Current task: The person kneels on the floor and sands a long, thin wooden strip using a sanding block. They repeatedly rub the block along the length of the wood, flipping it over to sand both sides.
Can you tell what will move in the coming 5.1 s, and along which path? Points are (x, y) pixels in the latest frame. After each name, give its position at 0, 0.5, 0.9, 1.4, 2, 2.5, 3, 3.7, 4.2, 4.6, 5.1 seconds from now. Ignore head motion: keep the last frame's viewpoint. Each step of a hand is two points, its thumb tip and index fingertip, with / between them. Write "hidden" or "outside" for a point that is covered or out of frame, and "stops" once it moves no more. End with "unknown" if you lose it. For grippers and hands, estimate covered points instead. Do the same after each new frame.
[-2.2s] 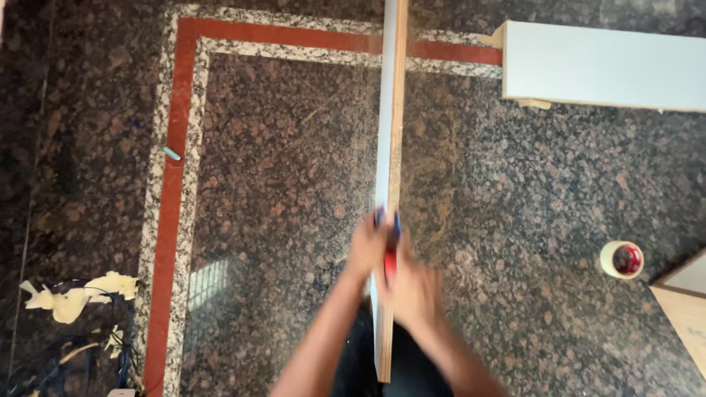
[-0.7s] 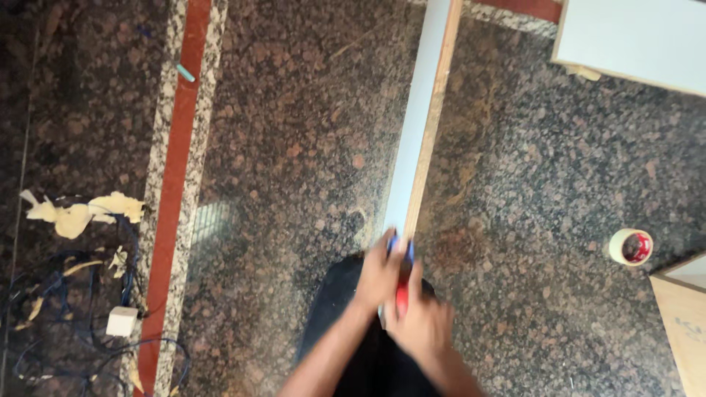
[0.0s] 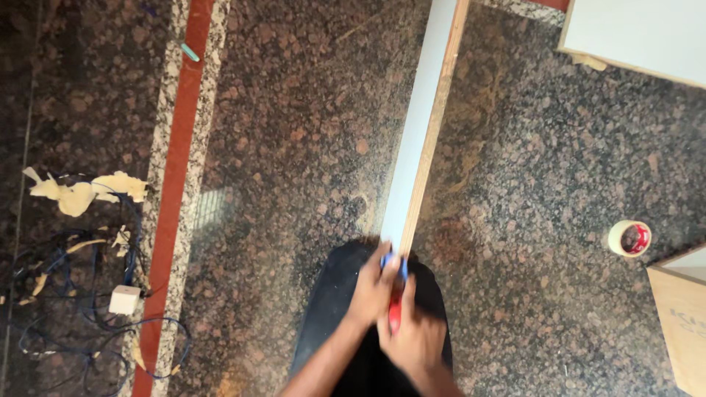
blue and red hand plane: (396, 293) (416, 204) (405, 248) (409, 233) (438, 130) (480, 286) (478, 309) (478, 315) (474, 315) (477, 315) (485, 316)
long white-faced plywood strip: (428, 105) (428, 105) (428, 105) (428, 105) (428, 105) (428, 105) (444, 85) (451, 87) (437, 91) (434, 85) (425, 90)
left hand: (395, 255)/(390, 239) (416, 179)/(411, 186) (406, 220)/(400, 215) (408, 207)/(401, 195) (437, 101)/(427, 111) (316, 231)/(311, 221) (420, 257)/(407, 217) (419, 250)/(403, 218) (396, 249)/(390, 231) (408, 204)/(399, 196) (396, 195)/(393, 193)
right hand: (380, 302)/(412, 267) (399, 225)/(431, 200) (389, 267)/(423, 237) (393, 256)/(427, 225) (425, 151)/(451, 131) (498, 274)/(489, 290) (494, 305)/(476, 309) (493, 310)/(477, 318) (490, 308)/(475, 316) (493, 310)/(477, 318) (498, 304)/(486, 326)

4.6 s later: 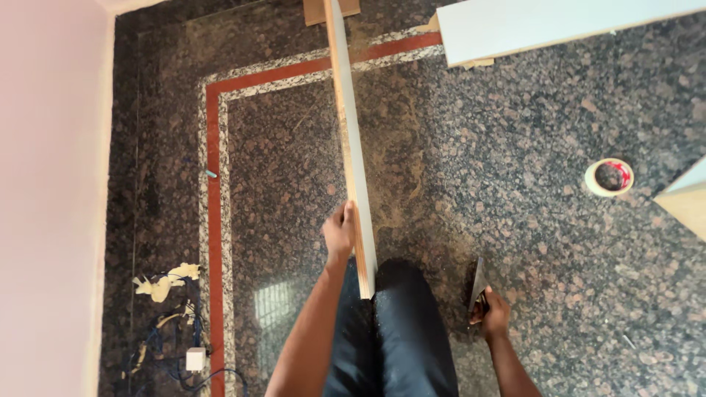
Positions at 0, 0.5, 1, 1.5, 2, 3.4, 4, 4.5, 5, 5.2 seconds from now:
blue and red hand plane: (477, 293) (478, 289) (377, 268) (370, 285) (362, 175) (360, 174) (358, 174) (367, 304) (368, 245) (371, 304)
long white-faced plywood strip: (349, 126) (337, 132) (318, 141) stops
left hand: (350, 207)/(349, 206) (345, 206)/(348, 207) (368, 261)/(354, 251) (364, 264)/(365, 253) (358, 162)/(364, 165) (357, 156)/(368, 172) (355, 161)/(366, 178) (357, 273)/(361, 270) (362, 225)/(365, 232) (363, 276)/(366, 271)
right hand: (489, 283)/(478, 296) (485, 273)/(482, 298) (371, 284)/(388, 287) (358, 300)/(378, 285) (345, 193)/(363, 189) (339, 188)/(359, 192) (340, 193)/(359, 196) (353, 307)/(373, 294) (355, 262)/(372, 263) (356, 311)/(376, 300)

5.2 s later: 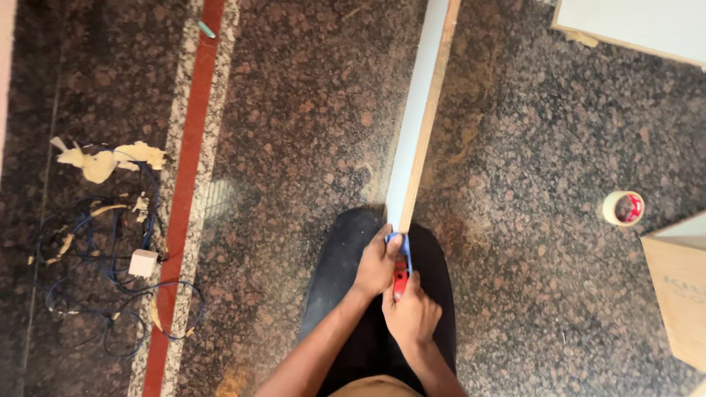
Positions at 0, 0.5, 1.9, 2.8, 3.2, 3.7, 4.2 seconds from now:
blue and red hand plane: (400, 267) (460, 149) (421, 279) (397, 258) (399, 267) (409, 233) (421, 183)
long white-faced plywood strip: (425, 86) (435, 69) (445, 118) (412, 114) stops
left hand: (397, 233)/(393, 226) (423, 132)/(409, 118) (390, 252)/(378, 231) (392, 227)/(393, 215) (396, 232)/(390, 215) (404, 205)/(396, 191) (416, 157)/(413, 158)
right hand: (388, 272)/(412, 266) (457, 150)/(461, 170) (417, 296)/(436, 296) (385, 279)/(412, 261) (384, 278)/(409, 266) (392, 252)/(413, 246) (403, 205)/(420, 211)

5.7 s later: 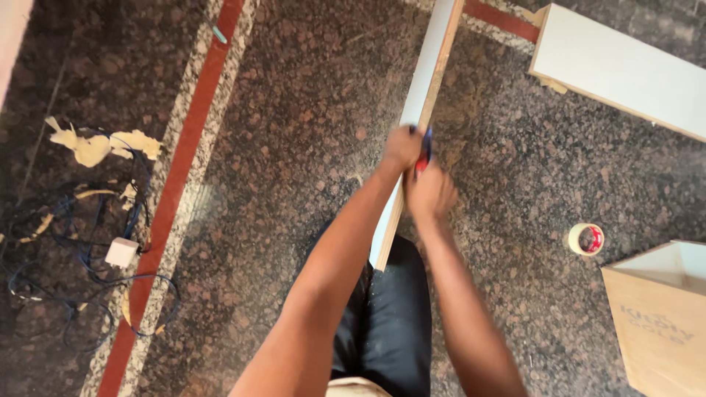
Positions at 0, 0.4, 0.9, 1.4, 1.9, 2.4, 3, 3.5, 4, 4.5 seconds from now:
blue and red hand plane: (424, 153) (450, 282) (481, 327) (477, 317) (482, 318) (485, 319) (490, 316) (493, 305) (479, 263) (459, 205)
long white-faced plywood strip: (430, 79) (430, 96) (453, 98) (468, 92) (451, 97) (445, 74) (452, 62) (452, 48) (453, 37) (448, 45)
left hand: (421, 133)/(418, 138) (401, 234)/(386, 197) (407, 215)/(408, 172) (408, 207)/(417, 166) (403, 206)/(410, 165) (395, 217)/(400, 163) (397, 213)/(401, 163) (396, 207)/(399, 163) (420, 193)/(418, 150) (446, 158)/(415, 123)
right hand: (409, 168)/(424, 175) (453, 278)/(449, 290) (476, 322)/(476, 343) (468, 311)/(483, 326) (472, 310)/(489, 326) (482, 296)/(497, 315) (488, 291)/(497, 310) (490, 282)/(498, 299) (500, 265)/(495, 276) (461, 198)/(457, 212)

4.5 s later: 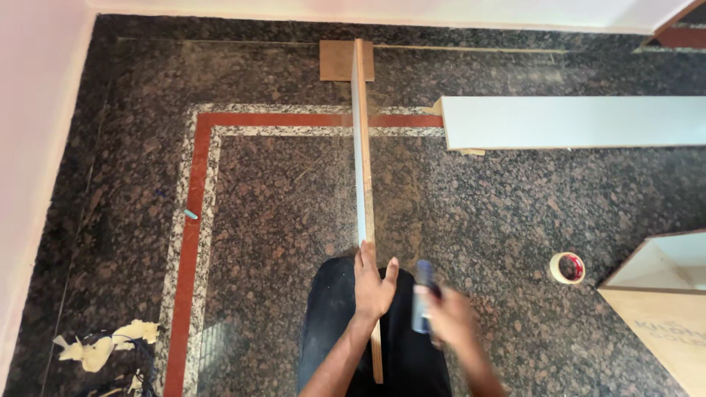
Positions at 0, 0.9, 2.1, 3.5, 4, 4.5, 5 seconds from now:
blue and red hand plane: (425, 296) (379, 271) (379, 264) (372, 145) (378, 231) (369, 136) (377, 230)
left hand: (396, 262)/(362, 240) (375, 250)/(362, 239) (378, 235)/(360, 225) (372, 133)/(371, 144) (373, 211)/(359, 201) (371, 124)/(368, 137) (372, 211)/(362, 208)
right hand: (422, 291)/(427, 302) (367, 277)/(386, 269) (373, 273)/(383, 250) (364, 150)/(370, 147) (369, 239)/(379, 220) (359, 140)/(368, 140) (366, 232)/(382, 209)

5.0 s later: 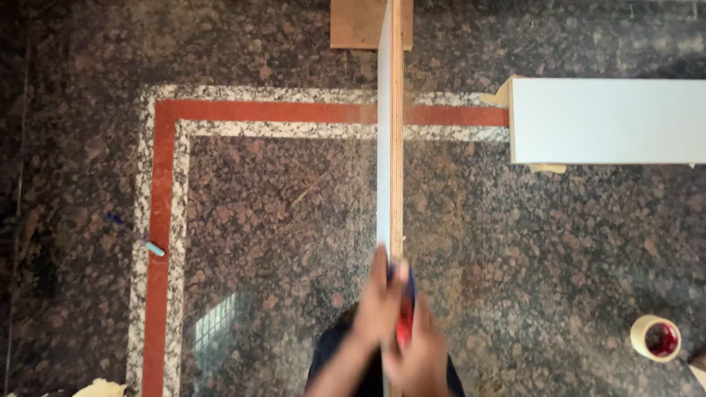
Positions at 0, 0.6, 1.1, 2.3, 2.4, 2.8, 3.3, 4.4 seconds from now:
blue and red hand plane: (406, 309) (404, 259) (403, 184) (404, 119) (406, 174) (402, 357) (409, 125) (400, 277)
left hand: (399, 274)/(384, 256) (400, 229)/(391, 221) (399, 159)/(394, 164) (405, 93)/(397, 111) (404, 146)/(396, 156) (395, 312)/(378, 288) (410, 100)/(404, 103) (396, 245)/(389, 240)
right hand: (390, 321)/(416, 285) (393, 284)/(412, 259) (387, 200)/(401, 194) (388, 141)/(400, 143) (390, 196)/(401, 197) (383, 362)/(410, 328) (389, 143)/(405, 148) (388, 296)/(404, 274)

